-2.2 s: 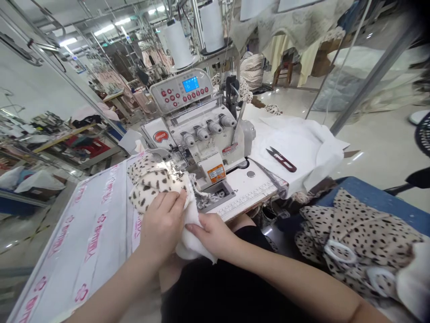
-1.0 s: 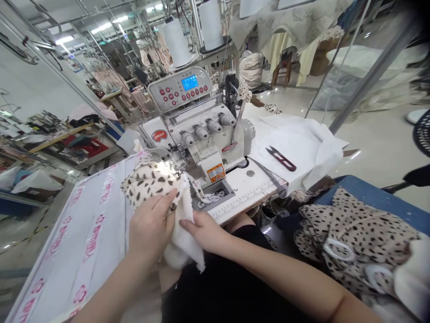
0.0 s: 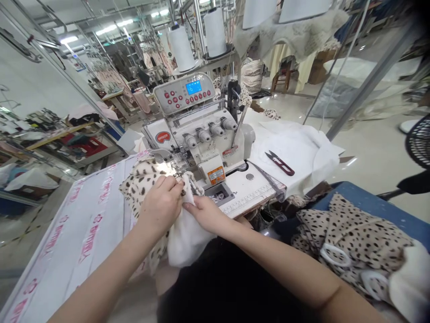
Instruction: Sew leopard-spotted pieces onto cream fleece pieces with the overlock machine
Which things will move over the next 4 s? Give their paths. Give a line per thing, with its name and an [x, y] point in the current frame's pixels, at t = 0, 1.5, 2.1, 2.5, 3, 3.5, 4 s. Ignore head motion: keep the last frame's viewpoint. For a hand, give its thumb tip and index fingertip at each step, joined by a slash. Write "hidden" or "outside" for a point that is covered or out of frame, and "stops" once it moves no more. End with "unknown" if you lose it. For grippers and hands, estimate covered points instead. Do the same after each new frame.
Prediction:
leopard-spotted and cream fleece piece: [165, 202] [167, 209] [166, 208] [161, 234] [165, 241] [166, 242] [165, 238]
left hand: [180, 191]/[184, 183] [173, 189]/[175, 180] [184, 263]/[184, 252] [171, 321]/[185, 309] outside/[220, 320] outside outside
right hand: [184, 205]/[187, 212] [191, 202]/[198, 211] [200, 264]/[198, 252] [206, 291]/[203, 270] outside outside [226, 306]/outside

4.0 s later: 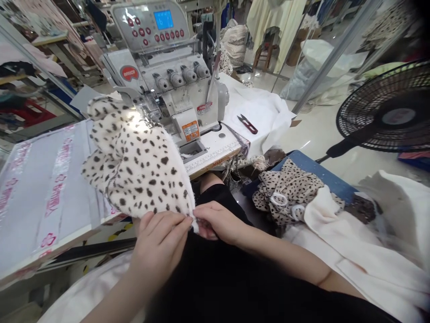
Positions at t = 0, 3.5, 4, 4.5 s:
leopard-spotted and cream fleece piece: [138, 166] [112, 132] [101, 119] [110, 129]
right hand: [192, 212]/[199, 228] [184, 159]/[170, 164] [172, 146]/[159, 147] [168, 139]/[156, 140]

